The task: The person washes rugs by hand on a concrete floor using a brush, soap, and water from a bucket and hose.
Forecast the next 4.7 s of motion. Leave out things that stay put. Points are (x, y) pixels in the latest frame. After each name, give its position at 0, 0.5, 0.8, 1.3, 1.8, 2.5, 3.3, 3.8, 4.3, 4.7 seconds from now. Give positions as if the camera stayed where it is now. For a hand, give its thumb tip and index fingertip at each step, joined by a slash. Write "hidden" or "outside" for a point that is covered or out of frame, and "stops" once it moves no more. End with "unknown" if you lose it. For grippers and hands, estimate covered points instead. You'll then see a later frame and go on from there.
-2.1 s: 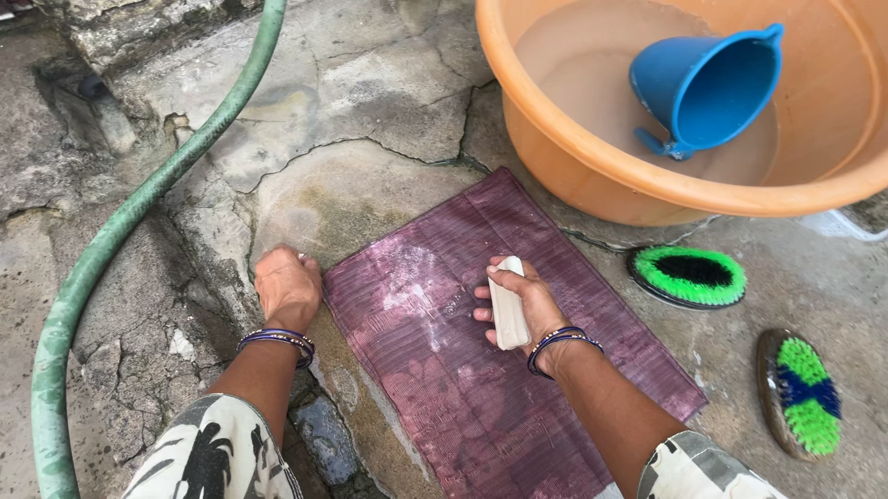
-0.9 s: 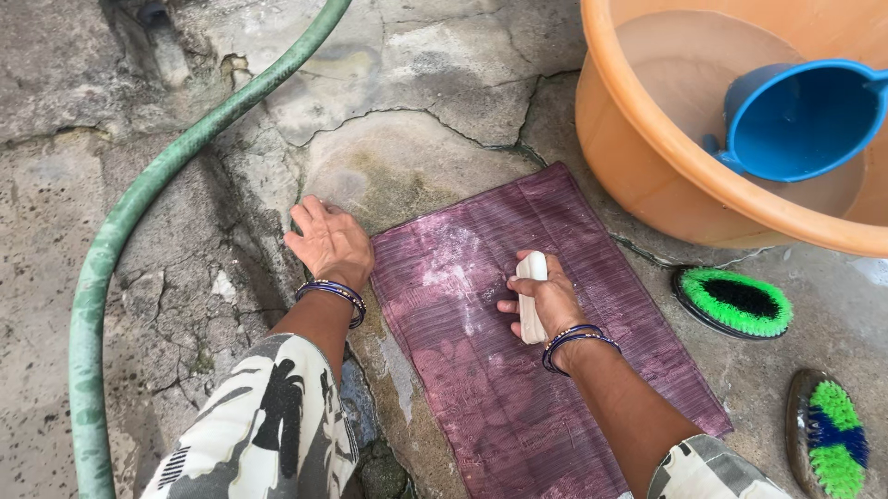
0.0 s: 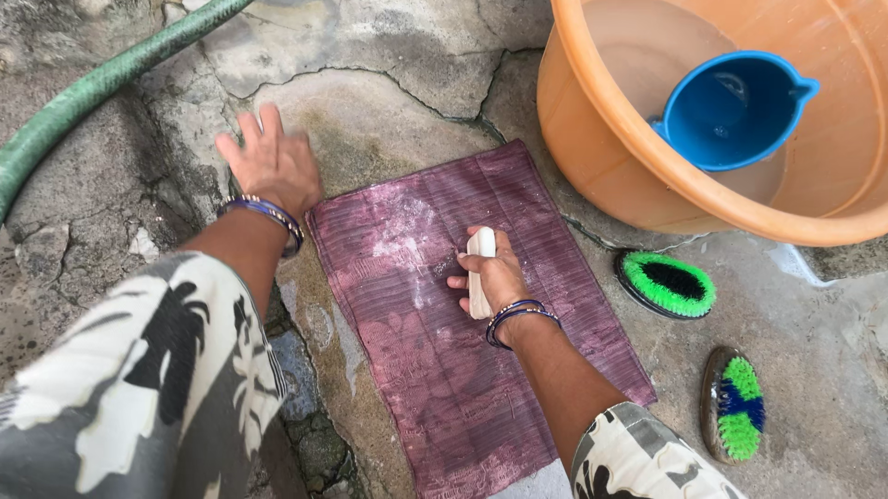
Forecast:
white soap bar: (481, 273) (480, 272) (477, 274) (478, 275) (486, 295) (480, 244) (486, 220) (462, 284) (512, 233) (535, 213)
left hand: (301, 171)/(289, 152) (336, 120)/(353, 78) (352, 81)/(357, 57) (329, 111)/(332, 99) (383, 166)/(385, 156) (410, 248)/(416, 212) (443, 296)/(405, 259) (417, 261)/(391, 241) (500, 297)/(443, 248) (504, 230)/(490, 180)
right hand: (461, 259)/(468, 231) (458, 261)/(467, 230) (457, 262)/(466, 231) (457, 264)/(465, 233) (460, 291)/(460, 260) (479, 262)/(469, 228) (478, 245)/(474, 213) (449, 245)/(423, 252) (525, 183)/(491, 194) (560, 159)/(515, 169)

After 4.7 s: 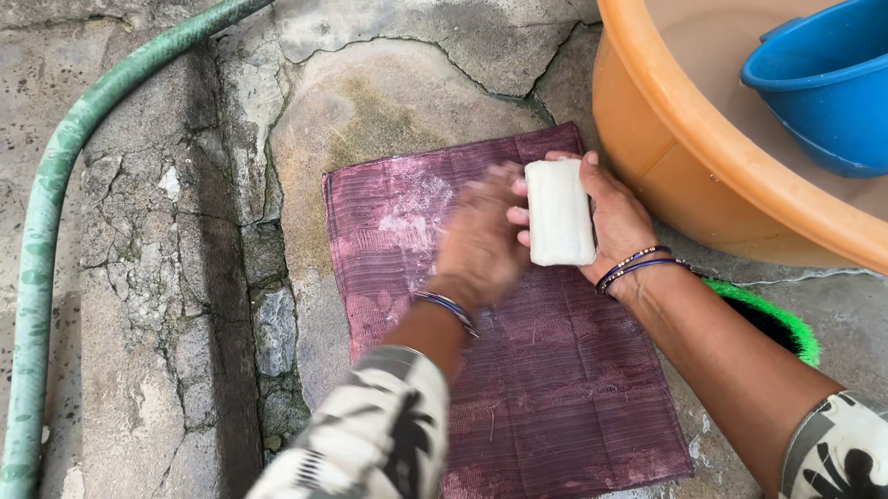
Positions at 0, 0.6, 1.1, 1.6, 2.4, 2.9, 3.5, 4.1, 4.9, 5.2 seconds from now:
maroon rug: (497, 312) (497, 312) (499, 315) (476, 275) (446, 172) (468, 269) (454, 266) stops
white soap bar: (559, 212) (569, 230) (567, 264) (540, 241) (592, 328) (570, 272) (495, 217) (552, 206) (552, 205) (494, 226)
left hand: (525, 228)/(517, 170) (618, 377)/(599, 300) (442, 198)/(410, 166) (425, 106)/(450, 87) (475, 259)/(486, 237) (483, 399)/(477, 381) (511, 218)/(463, 192) (534, 263)/(510, 209) (397, 139)/(350, 106) (460, 206)/(424, 174)
right hand: (596, 150)/(545, 159) (576, 164)/(535, 197) (541, 241)/(528, 237) (505, 224)/(492, 204) (566, 333)/(515, 312) (548, 200)/(510, 213) (518, 183)/(465, 213) (591, 165)/(538, 177) (592, 167)/(548, 176) (527, 176)/(485, 202)

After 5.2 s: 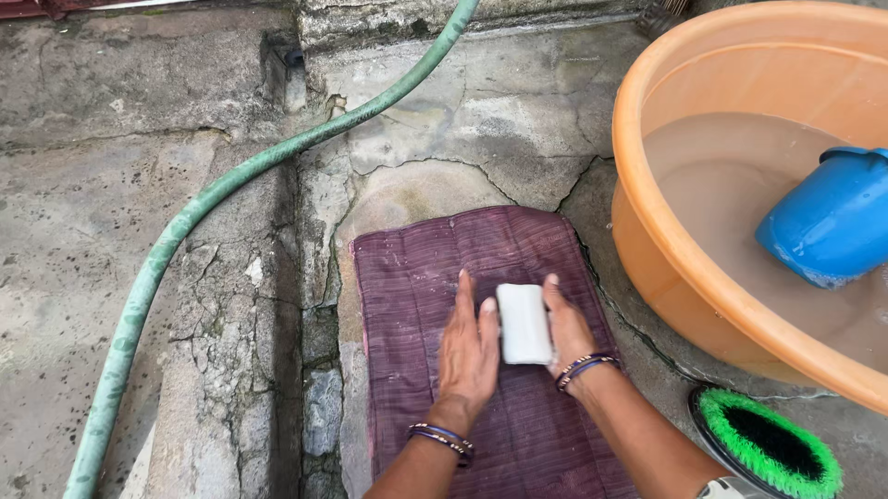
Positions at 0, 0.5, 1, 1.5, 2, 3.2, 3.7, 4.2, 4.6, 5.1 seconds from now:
white soap bar: (524, 324) (447, 298) (447, 307) (653, 401) outside outside stops
left hand: (493, 304)/(461, 272) (472, 274)/(437, 264) (453, 272)/(435, 273) (611, 347)/(620, 349) outside (546, 400)/(557, 366) (472, 319)/(447, 272) (434, 231)/(393, 205) (440, 321)/(394, 293) outside/(537, 413)
right hand: (552, 276)/(513, 295) (511, 282)/(526, 234) (468, 345)/(458, 317) (656, 379)/(634, 375) outside (608, 417)/(590, 387) (508, 309)/(518, 263) (488, 255)/(498, 212) (534, 332)/(539, 284) (589, 428)/(559, 375)

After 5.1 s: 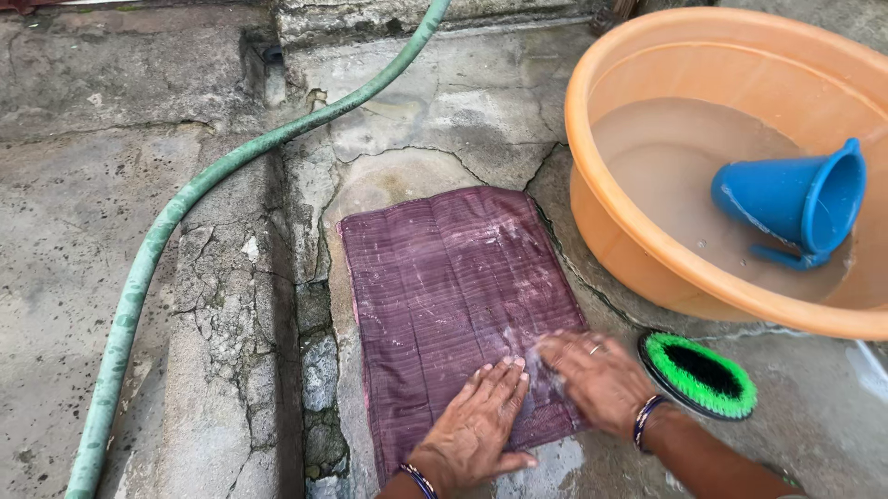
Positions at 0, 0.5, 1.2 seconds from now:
maroon rug: (461, 326) (465, 315) (457, 349)
green scrub brush with black center: (698, 374) (677, 362) (502, 354)
left hand: (537, 452)/(519, 373) (513, 435)/(520, 419) (438, 370)/(454, 347)
right hand: (565, 385)/(537, 341) (664, 406)/(664, 327) (502, 384)/(523, 333)

